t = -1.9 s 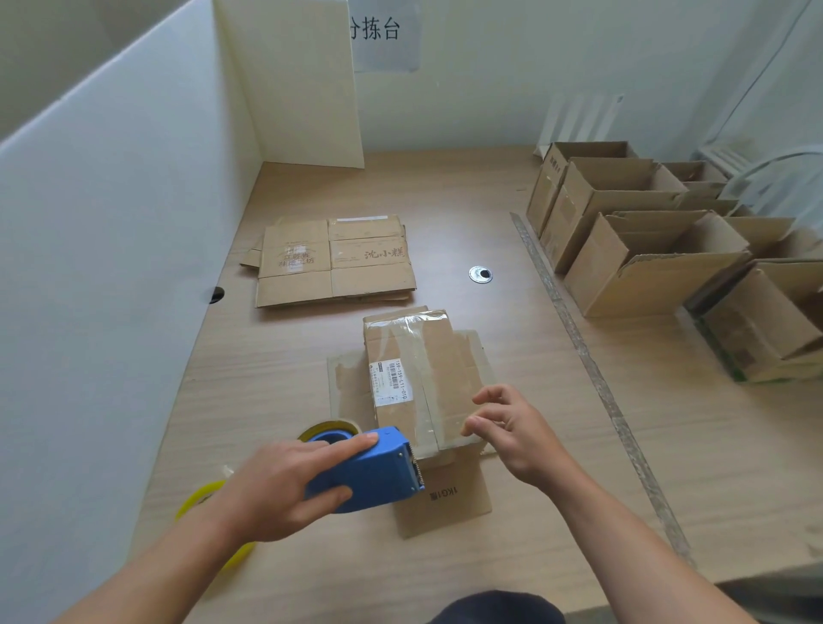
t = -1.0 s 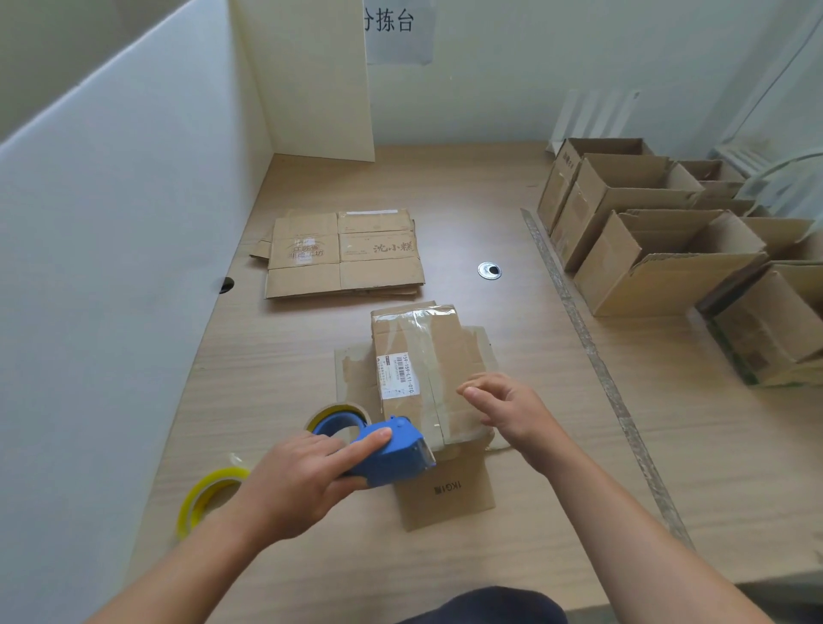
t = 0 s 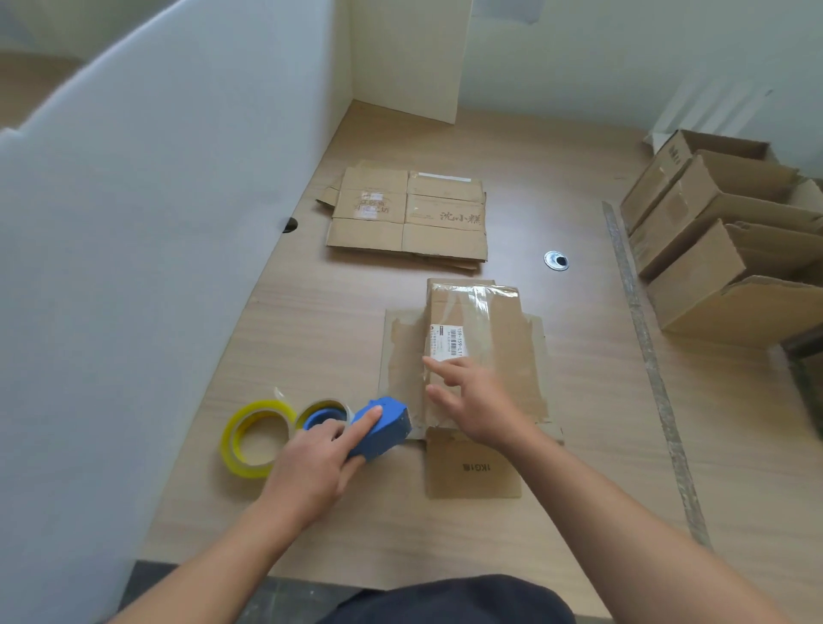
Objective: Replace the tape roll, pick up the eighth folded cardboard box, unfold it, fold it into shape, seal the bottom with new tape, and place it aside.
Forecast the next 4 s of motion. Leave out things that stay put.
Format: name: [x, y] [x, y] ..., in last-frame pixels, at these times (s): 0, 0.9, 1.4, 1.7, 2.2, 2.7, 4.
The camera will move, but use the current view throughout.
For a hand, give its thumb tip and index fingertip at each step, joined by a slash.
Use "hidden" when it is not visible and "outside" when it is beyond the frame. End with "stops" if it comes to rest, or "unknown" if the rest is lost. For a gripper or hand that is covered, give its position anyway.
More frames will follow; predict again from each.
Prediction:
blue tape dispenser: [368, 431] [364, 450] [349, 443] [336, 436] [335, 438] [356, 453] [378, 452]
empty tape roll core: [324, 421] [341, 441] [296, 415] [284, 410] [304, 423] [326, 454] [356, 478]
left hand: [360, 469]/[375, 414] [354, 441]/[342, 396] [315, 428]/[322, 385] [312, 418]/[311, 383] [313, 432]/[313, 403] [342, 483]/[346, 452] [371, 498]/[347, 448]
right hand: [427, 385]/[423, 357] [395, 401]/[386, 365] [380, 376]/[376, 365] [367, 375]/[362, 360] [342, 432]/[356, 378] [368, 441]/[368, 374] [377, 440]/[369, 369]

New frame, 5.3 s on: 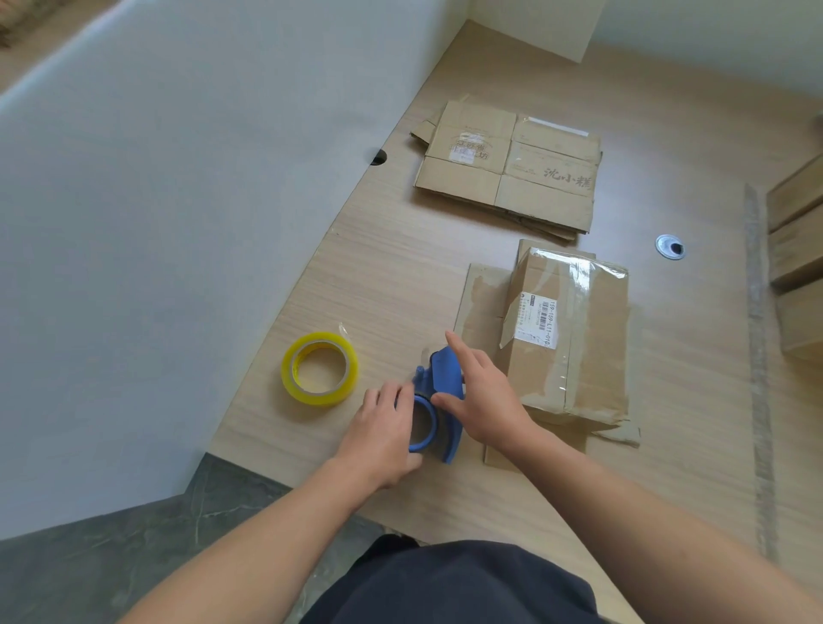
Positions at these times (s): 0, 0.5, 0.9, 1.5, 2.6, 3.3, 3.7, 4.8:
blue tape dispenser: [437, 405] [436, 409] [409, 378] [409, 378] [431, 376] [421, 369] stops
empty tape roll core: [413, 422] [390, 392] [389, 383] [412, 378] [464, 343] [407, 323] [371, 282] [346, 283]
left hand: [422, 449]/[411, 379] [396, 428]/[391, 352] [399, 418]/[389, 342] [418, 415]/[385, 337] [423, 389]/[414, 356] [395, 348]/[375, 290] [375, 305]/[346, 255] [357, 391]/[299, 331]
right hand: [433, 392]/[451, 328] [447, 336]/[448, 320] [422, 367]/[432, 310] [438, 360]/[432, 349] [482, 305]/[466, 289] [434, 302]/[422, 251] [388, 259]/[384, 246] [423, 320]/[422, 300]

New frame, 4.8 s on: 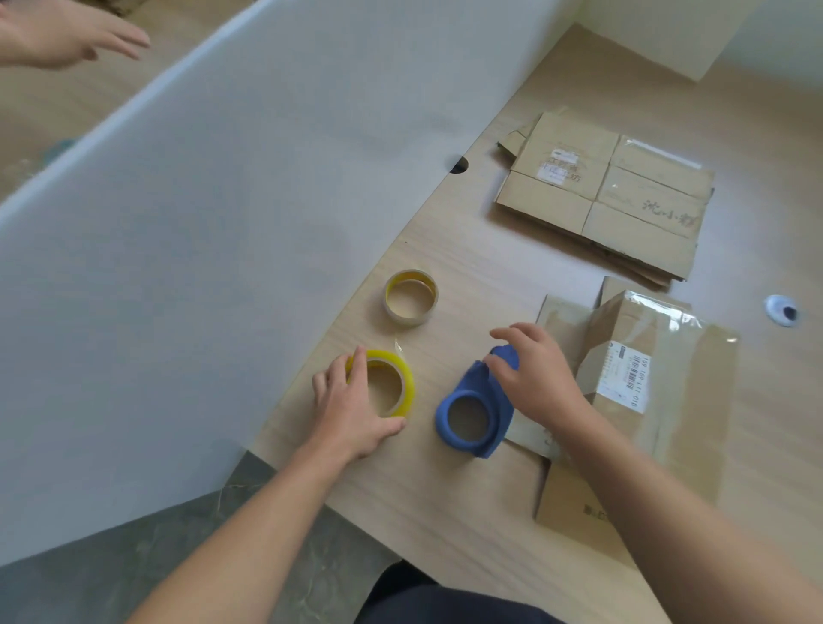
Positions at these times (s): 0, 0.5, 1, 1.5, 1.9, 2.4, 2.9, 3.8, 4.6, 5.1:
blue tape dispenser: [478, 407] [489, 400] [499, 396] [503, 393] [491, 403] [497, 405] [490, 409] [487, 420] [468, 418] [460, 422]
full yellow tape roll: [378, 386] [463, 421] [480, 422] [475, 417] [441, 398] [468, 419] [461, 418] [451, 410] [436, 395] [434, 393]
left hand: [407, 416]/[356, 342] [479, 463]/[439, 361] [507, 456]/[449, 365] [499, 451]/[448, 362] [468, 432]/[419, 344] [491, 455]/[451, 367] [482, 451]/[444, 365] [471, 440]/[447, 375] [477, 458]/[454, 382] [452, 468]/[436, 426]
right hand: [491, 355]/[490, 330] [500, 405]/[523, 343] [515, 404]/[524, 355] [515, 411]/[510, 351] [510, 410]/[516, 355] [513, 419]/[513, 362] [506, 358]/[489, 330] [510, 362]/[495, 353] [504, 393]/[484, 366] [495, 397]/[492, 402]

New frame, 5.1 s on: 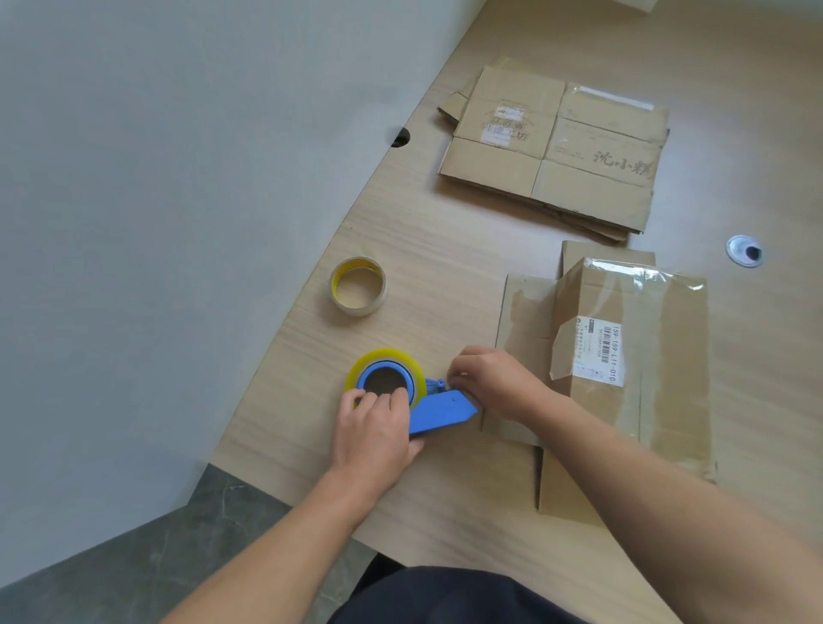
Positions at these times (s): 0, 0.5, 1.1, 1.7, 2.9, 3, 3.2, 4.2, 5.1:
blue tape dispenser: [424, 407] [418, 404] [434, 441] [514, 458] [541, 449] [542, 450] [539, 449] [543, 449] [488, 437]
full yellow tape roll: [386, 383] [384, 383] [414, 404] hidden hidden hidden hidden hidden hidden
left hand: [415, 455]/[394, 416] [420, 449]/[384, 421] [423, 477]/[389, 435] [515, 477]/[480, 439] [566, 466]/[511, 440] [565, 465]/[512, 440] [563, 465]/[509, 437] [570, 469]/[513, 437] [503, 455]/[457, 428]
right hand: [452, 379]/[451, 383] [457, 379]/[456, 384] [589, 439]/[595, 456] [766, 513]/[773, 527] [699, 464]/[699, 468] [694, 457]/[694, 461] [687, 452]/[694, 460] [681, 468]/[680, 440] [620, 453]/[606, 410]

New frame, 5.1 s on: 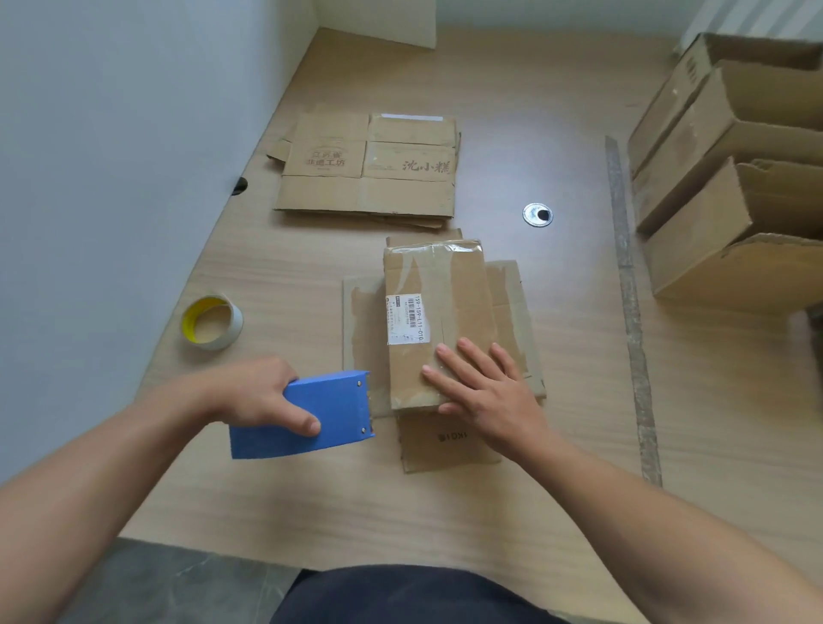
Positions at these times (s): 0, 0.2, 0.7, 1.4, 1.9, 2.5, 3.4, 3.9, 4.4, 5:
blue tape dispenser: [306, 414] [294, 412] [315, 409] [323, 411] [353, 392] [272, 387] [266, 393] stops
full yellow tape roll: hidden [223, 429] hidden hidden hidden [239, 399] stops
cardboard box with white label: [441, 335] [441, 335] [441, 335] [441, 335] [441, 335] [441, 335] [446, 324] [448, 325] [457, 399] [440, 397]
left hand: [315, 425]/[288, 417] [312, 421]/[278, 415] [323, 424]/[320, 362] [330, 415]/[343, 353] [354, 388]/[359, 335] [292, 397]/[266, 343] [412, 370]/[382, 358] [381, 366]/[381, 363] [380, 375]/[392, 362] [377, 374]/[345, 344]
right hand: [443, 400]/[432, 369] [440, 398]/[431, 366] [441, 397]/[431, 367] [441, 398]/[431, 368] [438, 400]/[428, 370] [424, 395]/[414, 362] [472, 372]/[503, 348] [477, 376]/[503, 353] [540, 331]/[543, 308] [523, 384]/[537, 354]

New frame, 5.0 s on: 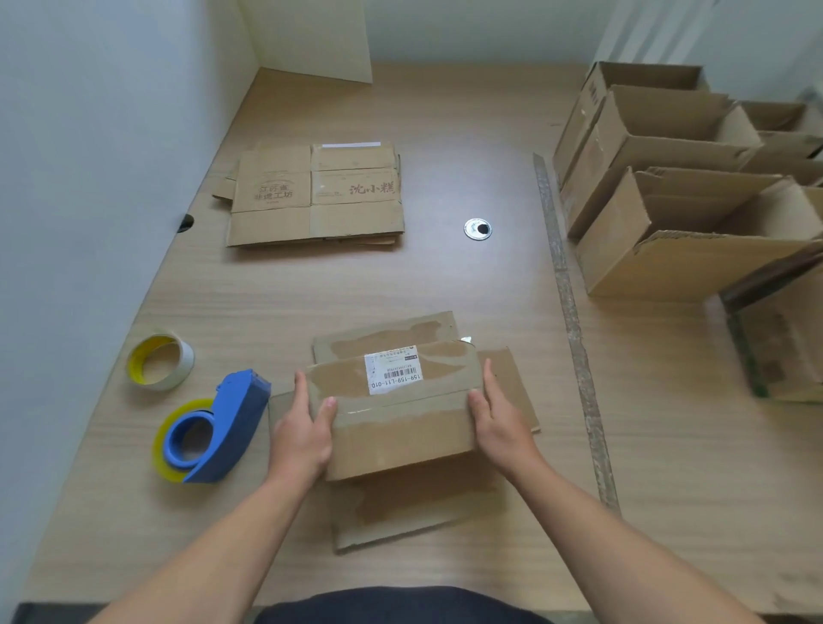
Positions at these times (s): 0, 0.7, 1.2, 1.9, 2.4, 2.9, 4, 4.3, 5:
cardboard box with white label: [396, 412] [392, 414] [394, 413] [391, 403] [398, 394] [421, 333] [413, 394] [419, 380] [419, 386]
left hand: [331, 395]/[297, 370] [322, 413]/[296, 385] [315, 414]/[301, 391] [347, 390]/[300, 374] [320, 383]/[301, 342] [325, 313]/[312, 303] [338, 415]/[321, 378] [339, 418]/[315, 366] [344, 416]/[315, 357]
right hand: [472, 390]/[483, 359] [474, 421]/[487, 388] [481, 409]/[480, 394] [436, 385]/[452, 385] [479, 345]/[489, 323] [533, 288]/[526, 307] [518, 413]/[515, 361] [520, 320]/[528, 310] [525, 325]/[509, 340]

